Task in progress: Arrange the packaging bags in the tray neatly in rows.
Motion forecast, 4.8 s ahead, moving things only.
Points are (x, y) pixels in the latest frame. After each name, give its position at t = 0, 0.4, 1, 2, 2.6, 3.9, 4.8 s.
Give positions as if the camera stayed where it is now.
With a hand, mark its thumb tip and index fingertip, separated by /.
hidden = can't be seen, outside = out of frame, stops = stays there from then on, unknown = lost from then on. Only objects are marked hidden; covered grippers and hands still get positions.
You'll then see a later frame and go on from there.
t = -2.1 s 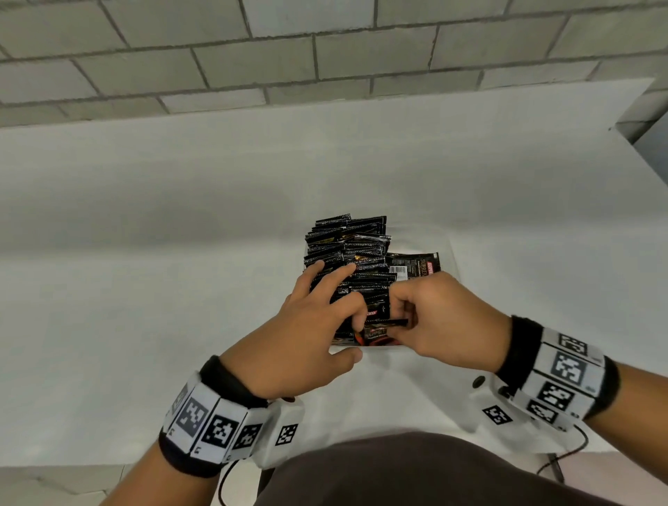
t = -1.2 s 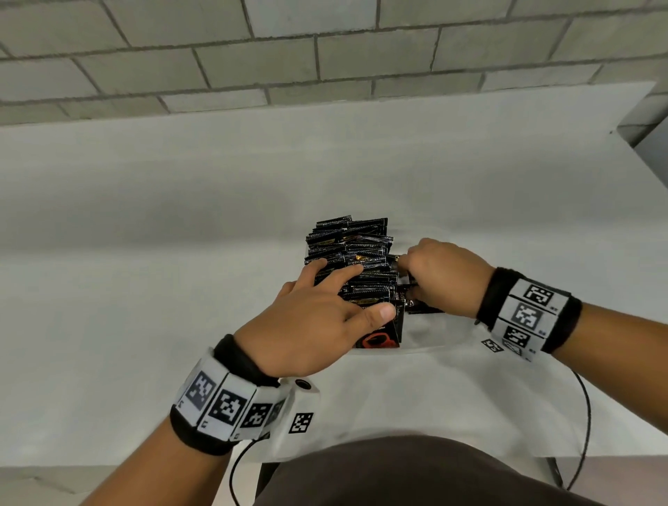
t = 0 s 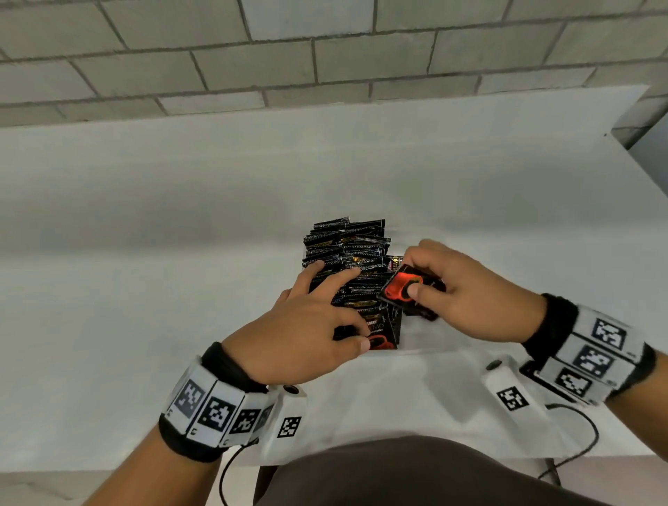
bunch of black coffee sachets: (398, 262) (398, 262) (398, 262) (417, 293) (424, 251) (426, 227) (402, 224)
black and red coffee sachet: (408, 289) (398, 301) (371, 336) (375, 337) (375, 337) hidden hidden
left hand: (370, 343)/(374, 340) (362, 343)/(361, 335) (328, 342)/(333, 335) (362, 357)/(373, 327) (364, 355)/(374, 322) (328, 326)/(293, 222) (351, 320)/(331, 217)
right hand: (410, 289)/(402, 288) (399, 312)/(390, 284) (380, 324)/(374, 325) (410, 311)/(402, 269) (419, 276)/(431, 240) (432, 215)/(429, 214) (403, 214)/(399, 214)

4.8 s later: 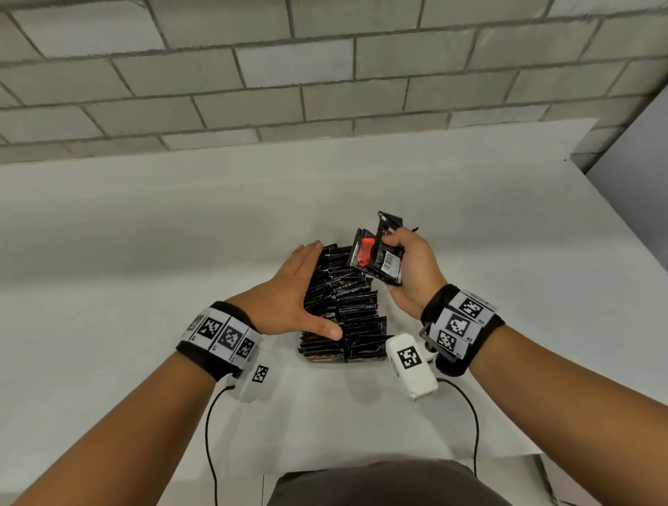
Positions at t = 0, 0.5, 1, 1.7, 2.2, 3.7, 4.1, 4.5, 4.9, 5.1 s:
bunch of black coffee sachets: (378, 254) (369, 236) (344, 229) (340, 236) (286, 241) (319, 256) (302, 260) (306, 261) stops
black and red coffee sachet: hidden hidden (397, 255) (383, 225) (394, 254) (379, 257) (379, 257) hidden hidden hidden
black and red coffee sachet: hidden hidden hidden hidden hidden (366, 212) (397, 253) (383, 257) (383, 262) (382, 264)
left hand: (339, 336)/(320, 243) (375, 260)/(366, 220) (346, 230)/(354, 226) (349, 243)/(349, 224) (290, 248)/(289, 231) (326, 254)/(333, 242) (308, 260)/(311, 246) (312, 262)/(315, 249) (314, 267)/(315, 251) (317, 262)/(318, 250)
right hand: (382, 241)/(378, 241) (370, 220)/(355, 221) (382, 235)/(353, 233) (385, 235)/(387, 223) (407, 243)/(406, 242) (388, 201)/(381, 198) (403, 247)/(397, 222) (385, 252)/(386, 241) (383, 255)/(383, 239) (373, 239)/(382, 225)

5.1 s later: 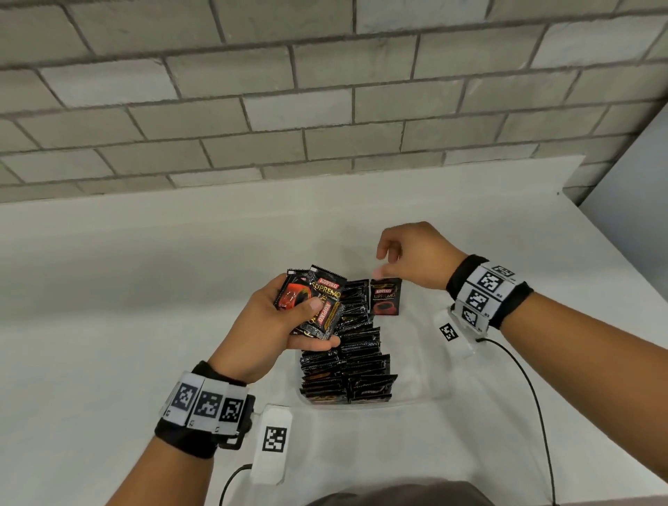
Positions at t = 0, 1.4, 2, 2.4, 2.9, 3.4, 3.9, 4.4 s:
bunch of black coffee sachets: (311, 299) (303, 282) (305, 287) (308, 285) (309, 293) (306, 294) (302, 298) (304, 290)
black and red coffee sachet: hidden (396, 281) (384, 303) (384, 308) (384, 308) hidden hidden hidden
black and red coffee sachet: hidden (320, 284) (322, 289) (335, 291) (366, 279) (388, 300) (385, 307) (384, 324)
black and red coffee sachet: hidden hidden hidden hidden (313, 297) (310, 298) (306, 302) (331, 293)
left hand: (319, 301)/(320, 288) (308, 297)/(304, 273) (309, 301)/(306, 276) (325, 300)/(321, 274) (311, 307)/(321, 280) (305, 309)/(316, 285) (302, 312)/(313, 287) (327, 297)/(326, 281)
right hand: (375, 275)/(383, 261) (399, 281)/(404, 268) (384, 291)/(394, 281) (350, 265)/(357, 265) (369, 271)/(374, 259) (394, 279)/(393, 283) (382, 301)/(388, 286) (342, 312)/(348, 299)

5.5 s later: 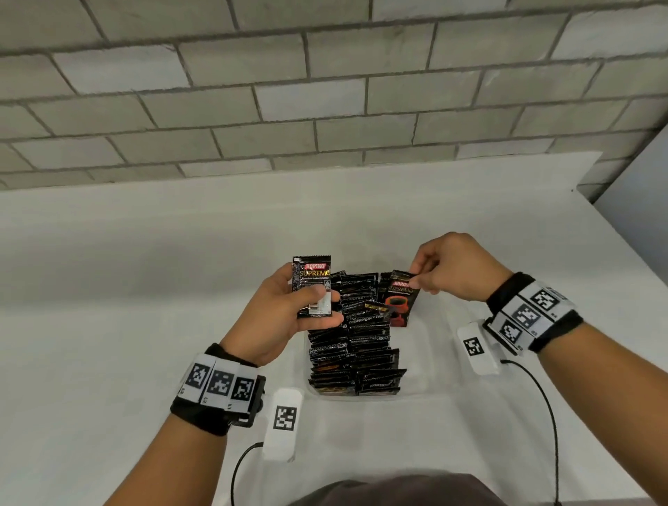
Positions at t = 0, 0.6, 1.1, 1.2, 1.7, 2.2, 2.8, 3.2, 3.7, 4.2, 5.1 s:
black and red coffee sachet: (400, 299) (399, 312) (401, 321) (401, 321) (401, 321) hidden hidden hidden hidden hidden hidden
black and red coffee sachet: (312, 286) (315, 288) (369, 294) (388, 283) (419, 302) (398, 315) (392, 311) (388, 300) stops
left hand: (321, 290)/(323, 275) (320, 306)/(328, 278) (358, 316)/(349, 304) (356, 321)/(361, 297) (379, 326)/(378, 300) (373, 360)/(378, 305) (377, 407)/(357, 300) (370, 401)/(345, 293) (327, 342)/(289, 263) (331, 382)/(329, 269) (331, 407)/(322, 278)
right hand: (413, 286)/(416, 279) (401, 299)/(406, 283) (370, 269)/(373, 275) (390, 270)/(388, 259) (419, 288)/(417, 280) (394, 306)/(401, 295) (394, 329)/(383, 271) (387, 320)/(382, 273) (406, 277)/(402, 259) (404, 341)/(402, 346) (399, 389)/(418, 396)

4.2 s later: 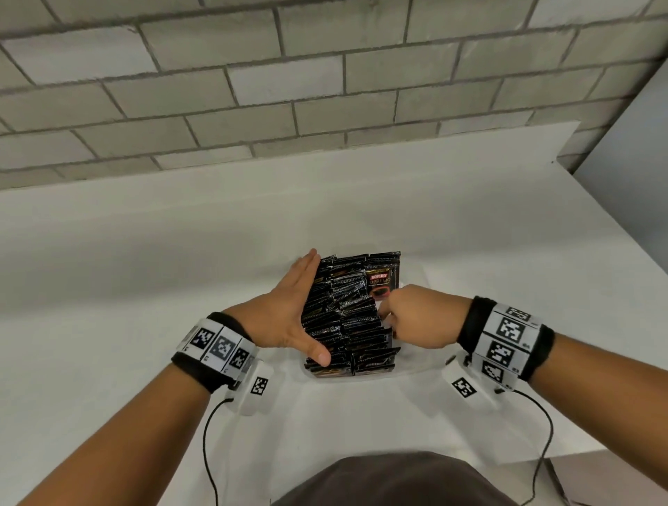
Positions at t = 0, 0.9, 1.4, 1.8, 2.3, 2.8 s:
left hand: (327, 365)/(318, 254) (328, 389)/(311, 264) (325, 395)/(312, 266) (323, 390)/(312, 261) (338, 333)/(331, 303) (342, 307)/(322, 251)
right hand: (396, 320)/(395, 325) (394, 366)/(413, 371) (394, 362)/(408, 369) (392, 331)/(394, 330) (394, 308)/(400, 309) (379, 303)/(377, 299)

